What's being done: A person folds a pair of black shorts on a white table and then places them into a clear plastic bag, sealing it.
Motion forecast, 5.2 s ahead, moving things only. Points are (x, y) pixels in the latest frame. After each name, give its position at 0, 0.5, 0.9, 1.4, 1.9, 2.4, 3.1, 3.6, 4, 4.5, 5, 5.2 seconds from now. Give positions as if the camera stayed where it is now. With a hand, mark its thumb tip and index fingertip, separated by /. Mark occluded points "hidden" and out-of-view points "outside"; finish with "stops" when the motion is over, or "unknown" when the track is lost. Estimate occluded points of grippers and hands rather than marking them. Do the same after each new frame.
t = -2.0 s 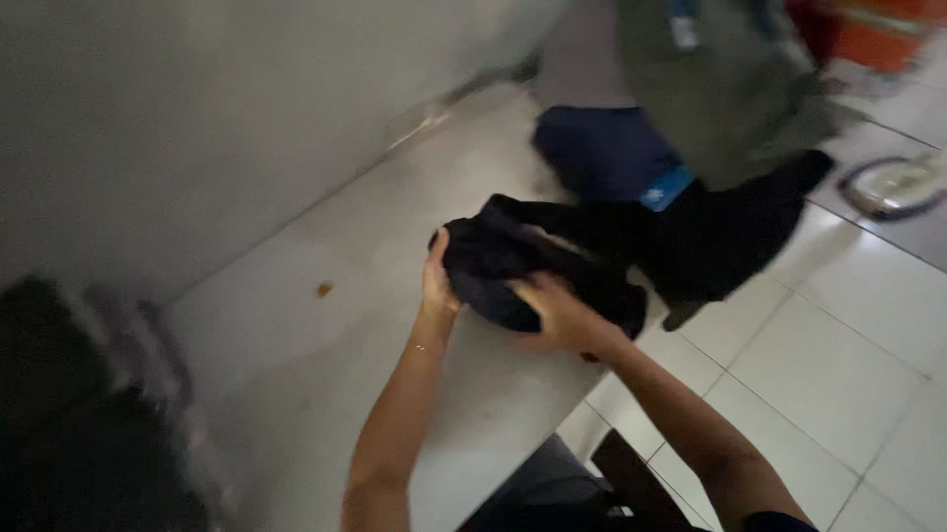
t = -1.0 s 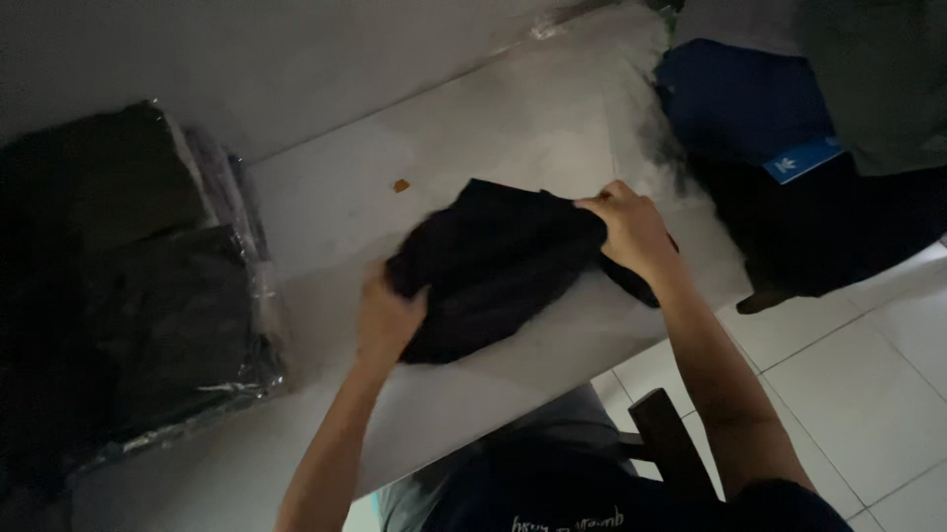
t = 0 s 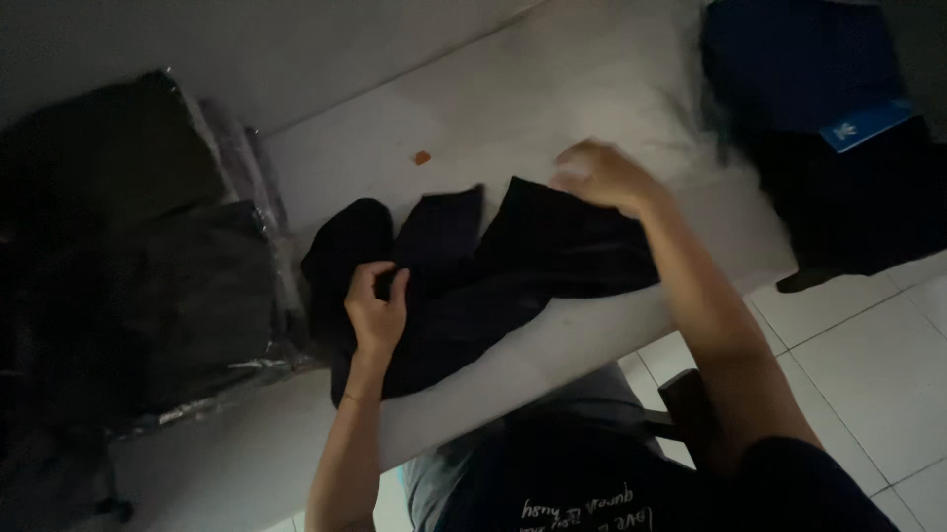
black shorts: (473, 281) (479, 319) (471, 307) (489, 290) (503, 238) (495, 245) (504, 239) (501, 243) (493, 244) (492, 245) (501, 246) (502, 236)
left hand: (403, 268)/(393, 265) (374, 306)/(363, 282) (309, 271)/(299, 260) (385, 323)/(360, 302) (305, 253)/(271, 224) (397, 349)/(391, 292) (441, 324)/(458, 300) (375, 215)/(334, 187) (365, 380)/(323, 365) (254, 322)/(270, 340) (390, 328)/(380, 343) (368, 315)/(355, 311)
right hand: (554, 175)/(557, 163) (520, 229)/(523, 176) (574, 175)/(568, 169) (577, 161)/(602, 152) (643, 81)/(650, 53) (616, 198)/(637, 182) (618, 137)/(617, 155) (625, 106)/(613, 111) (642, 198)/(677, 210) (676, 151)/(674, 141) (647, 170)/(665, 157) (676, 119)/(685, 111)

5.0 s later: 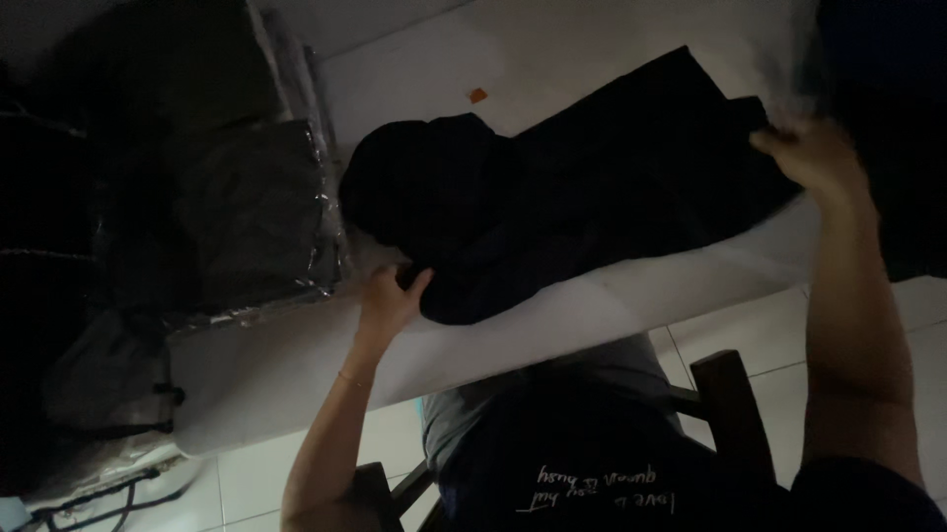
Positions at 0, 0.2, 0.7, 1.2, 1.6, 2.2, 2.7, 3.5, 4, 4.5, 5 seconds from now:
black shorts: (562, 199) (565, 189) (562, 230) (568, 232) (573, 242) (563, 237) (591, 238) (578, 242) (585, 236) (572, 212) (565, 199)
left hand: (433, 270)/(421, 283) (413, 253)/(400, 248) (398, 318)/(362, 310) (397, 315)/(377, 291) (451, 285)/(430, 262) (472, 138)/(455, 123) (480, 288)/(507, 282) (391, 202)/(379, 166) (391, 233)/(376, 214) (385, 143)/(367, 164) (382, 132)/(384, 139)
right hand: (749, 133)/(773, 120) (802, 73)/(814, 65) (783, 188)/(808, 200) (754, 150)/(769, 134) (494, 115)/(500, 95) (665, 82)/(647, 74) (704, 80)/(705, 56) (767, 54)/(755, 37) (754, 37)/(756, 41) (731, 30)/(727, 33) (722, 39)/(731, 32)

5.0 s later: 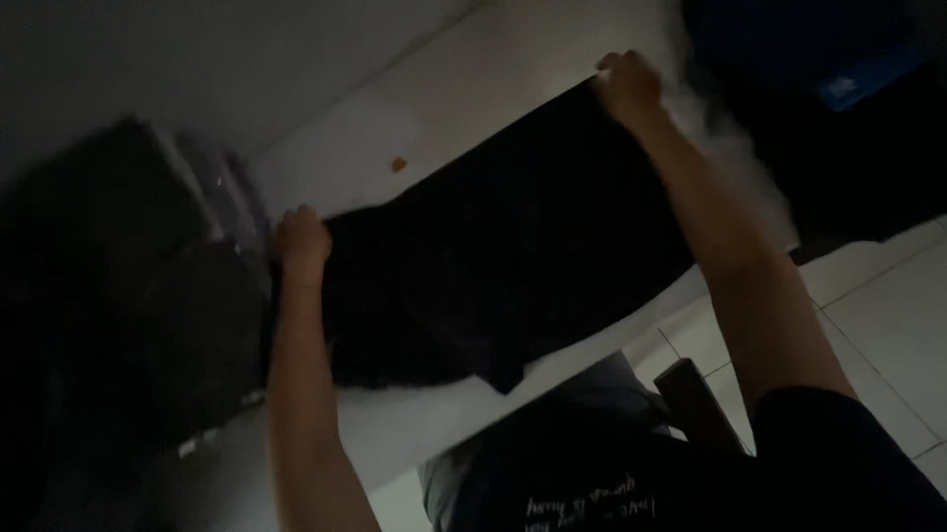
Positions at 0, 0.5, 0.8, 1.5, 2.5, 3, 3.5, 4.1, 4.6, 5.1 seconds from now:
black shorts: (496, 244) (491, 245) (497, 243) (501, 263) (498, 266) (489, 267) (507, 257) (499, 267) stops
left hand: (312, 226)/(316, 231) (385, 323)/(371, 308) (376, 349)/(324, 325) (355, 330)/(334, 309) (313, 280)/(272, 277) (369, 358)/(337, 344) (386, 297)/(374, 290) (394, 289)/(395, 271) (399, 332)/(398, 329) (384, 298)/(391, 295)
right hand: (592, 75)/(599, 67) (561, 193)/(551, 166) (480, 339)/(462, 333) (567, 146)/(569, 136) (438, 220)/(433, 216) (508, 300)/(502, 285) (559, 187)/(555, 176) (569, 202)/(587, 157) (688, 202)/(690, 185) (615, 241)/(631, 199)

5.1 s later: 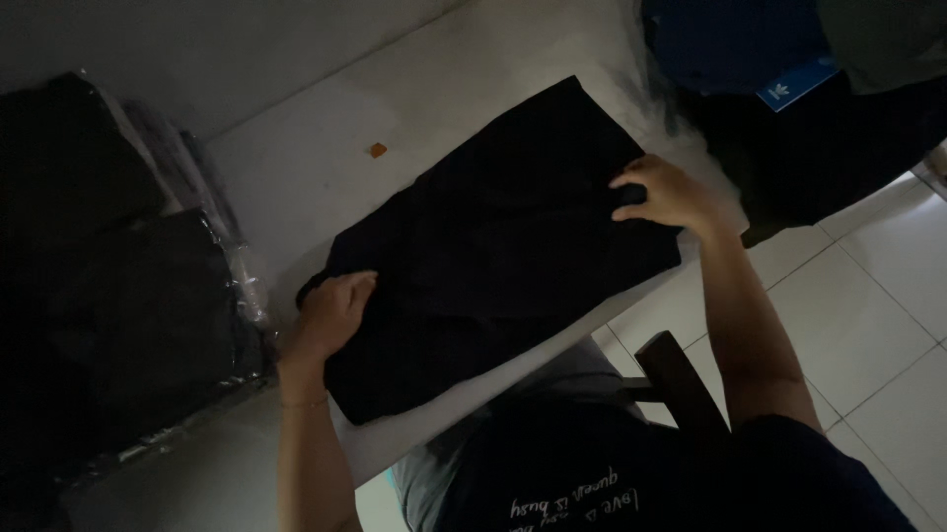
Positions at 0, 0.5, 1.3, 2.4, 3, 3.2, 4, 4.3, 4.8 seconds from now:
black shorts: (496, 251) (500, 257) (500, 259) (501, 254) (489, 234) (488, 237) (479, 231) (473, 228) (465, 227)
left hand: (374, 278)/(378, 279) (343, 271)/(340, 272) (331, 262)/(324, 263) (345, 284)/(299, 278) (298, 241)/(268, 225) (335, 242)/(258, 243) (315, 252)/(282, 258) (326, 254)/(259, 263) (307, 263)/(261, 280)
right hand: (605, 220)/(615, 184) (652, 171)/(674, 196) (642, 253)/(641, 240) (532, 121)/(557, 91) (533, 102)/(552, 90) (532, 109)/(553, 103) (534, 97)/(551, 94) (556, 68)/(566, 69) (550, 81)/(559, 74)

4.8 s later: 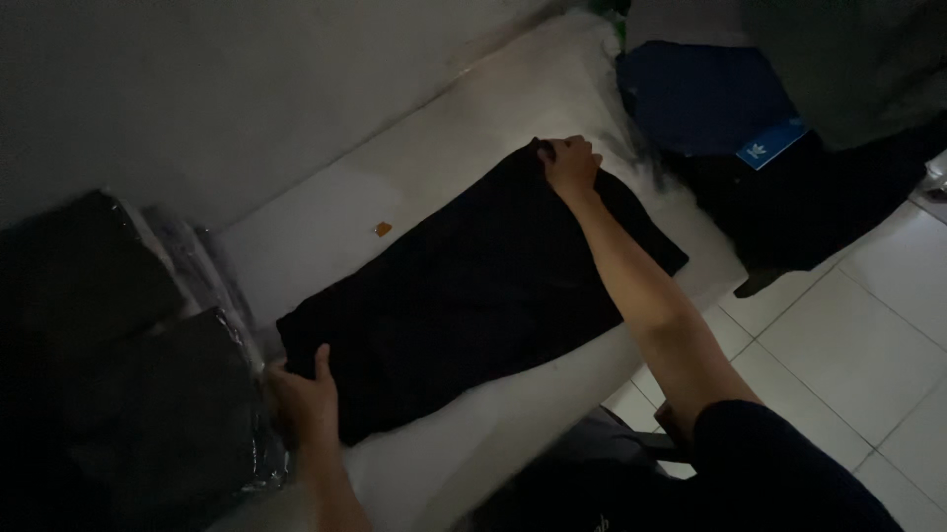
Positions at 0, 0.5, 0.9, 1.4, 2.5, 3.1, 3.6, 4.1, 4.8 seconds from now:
left hand: (324, 346)/(280, 366) (318, 350)/(286, 361) (322, 355)/(286, 362) (480, 299)/(430, 279) (577, 337)/(577, 304) (447, 280)/(422, 274) (490, 170)/(483, 176) (360, 332)/(322, 316) (383, 436)/(334, 416)
right hand: (542, 150)/(551, 142) (520, 201)/(528, 170) (540, 200)/(525, 185) (481, 254)/(473, 235) (534, 175)/(543, 153) (632, 198)/(651, 198) (514, 298)/(518, 279) (568, 184)/(600, 184) (542, 241)/(526, 221)

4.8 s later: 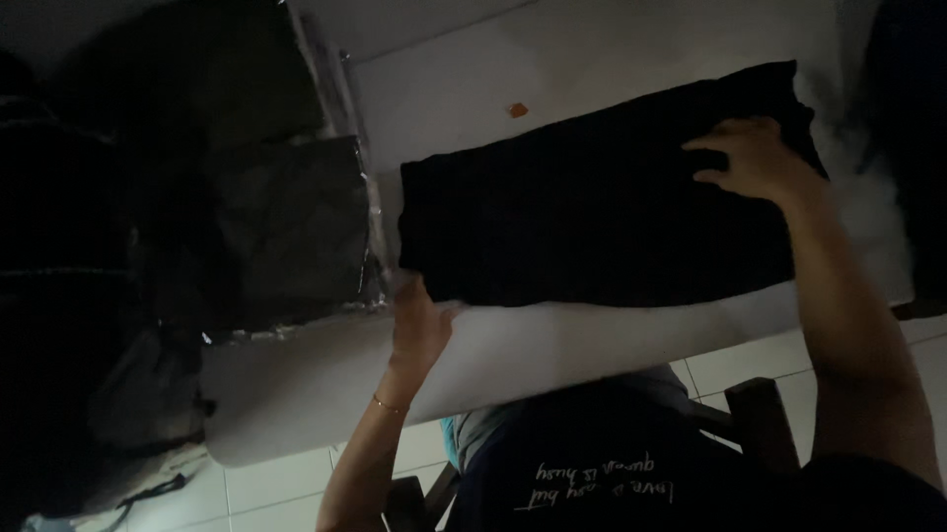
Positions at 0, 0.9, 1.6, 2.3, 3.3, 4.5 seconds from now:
black shorts: (607, 207) (634, 199) (619, 215) (615, 222) (599, 241) (587, 206)
left hand: (461, 309)/(424, 275) (452, 225)/(424, 214) (420, 305)/(406, 280) (428, 313)/(428, 288) (467, 279)/(467, 280) (518, 312)/(511, 279)
right hand: (693, 178)/(683, 150) (505, 271)/(513, 258) (538, 345)/(543, 349) (555, 314)/(547, 305) (499, 160)/(500, 131) (724, 186)/(754, 130)

